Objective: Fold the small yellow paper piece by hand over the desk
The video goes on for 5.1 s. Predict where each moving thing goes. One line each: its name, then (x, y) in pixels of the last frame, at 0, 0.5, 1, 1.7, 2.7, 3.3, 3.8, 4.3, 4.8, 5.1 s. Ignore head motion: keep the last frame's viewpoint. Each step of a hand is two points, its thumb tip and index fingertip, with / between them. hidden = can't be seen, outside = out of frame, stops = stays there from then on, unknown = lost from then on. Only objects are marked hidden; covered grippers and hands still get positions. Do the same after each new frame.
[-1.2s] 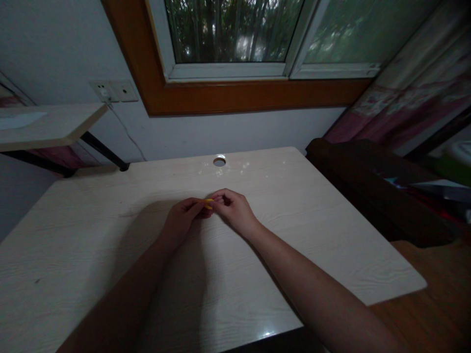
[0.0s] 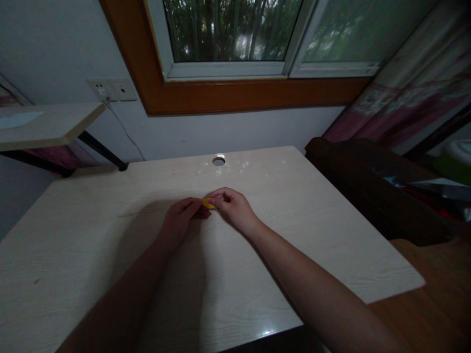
small folded yellow paper: (208, 204) (208, 205) (208, 198) (211, 198) (218, 193) (211, 199) (212, 197) (213, 201) (209, 197) (208, 198)
left hand: (202, 201)/(206, 205) (205, 204)/(205, 206) (204, 204)/(203, 209) (208, 206)/(206, 213) (205, 207)/(203, 212) (208, 208)/(210, 214) (211, 209)/(210, 216) (211, 210)/(212, 218) (208, 207)/(208, 214) (209, 206)/(207, 214)
right hand: (210, 200)/(210, 198) (209, 203)/(207, 198) (211, 202)/(211, 192) (209, 204)/(210, 190) (219, 192)/(225, 184) (212, 199)/(214, 186) (210, 201)/(212, 188) (213, 197)/(217, 187) (210, 200)/(213, 187) (210, 200)/(212, 188)

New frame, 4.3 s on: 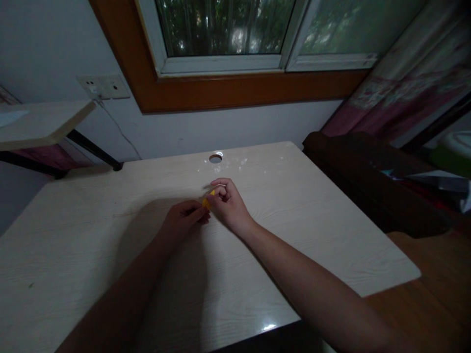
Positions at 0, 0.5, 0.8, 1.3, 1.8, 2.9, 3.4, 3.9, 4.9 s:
left hand: (207, 209)/(208, 216) (204, 205)/(204, 212) (204, 205)/(204, 213) (206, 206)/(205, 215) (206, 206)/(205, 214) (201, 204)/(202, 209) (202, 203)/(201, 208) (201, 203)/(200, 208) (193, 201)/(195, 199)
right hand: (209, 195)/(213, 184) (205, 198)/(209, 185) (206, 199)/(207, 186) (205, 199)/(207, 183) (207, 196)/(210, 183) (213, 189)/(218, 180) (210, 191)/(211, 184) (207, 197)/(209, 184) (204, 202)/(200, 190)

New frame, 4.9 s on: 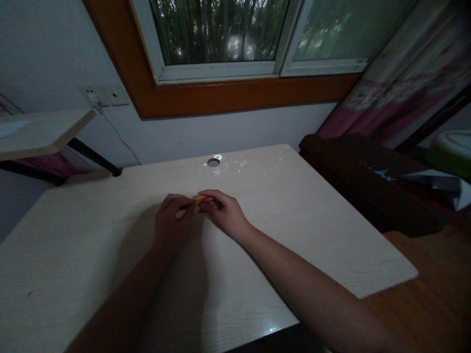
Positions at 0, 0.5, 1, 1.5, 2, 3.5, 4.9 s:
left hand: (192, 205)/(194, 203) (194, 204)/(194, 207) (195, 206)/(198, 212) (199, 209)/(201, 217) stops
right hand: (203, 206)/(199, 194) (205, 206)/(201, 202) (204, 206)/(199, 204) (206, 204)/(201, 206) (208, 203)/(203, 206) (206, 206)/(203, 206) (205, 205)/(204, 202)

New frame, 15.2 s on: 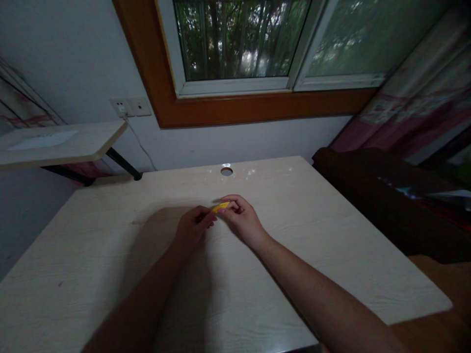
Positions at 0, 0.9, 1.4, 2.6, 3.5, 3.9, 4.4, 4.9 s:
small folded yellow paper: (220, 207) (219, 206) (219, 210) (219, 211) (214, 227) (209, 214) (211, 212) (216, 211)
left hand: (215, 214)/(214, 217) (213, 214)/(213, 217) (209, 211)/(209, 214) (220, 224)/(217, 229) (211, 215)/(210, 218) (203, 207)/(203, 209) (204, 208)/(200, 207) (212, 216)/(212, 211)
right hand: (221, 210)/(222, 200) (219, 211)/(221, 199) (217, 216)/(218, 203) (221, 208)/(226, 199) (212, 220)/(220, 218) (214, 222)/(214, 214) (216, 219)/(213, 211) (218, 214)/(217, 209)

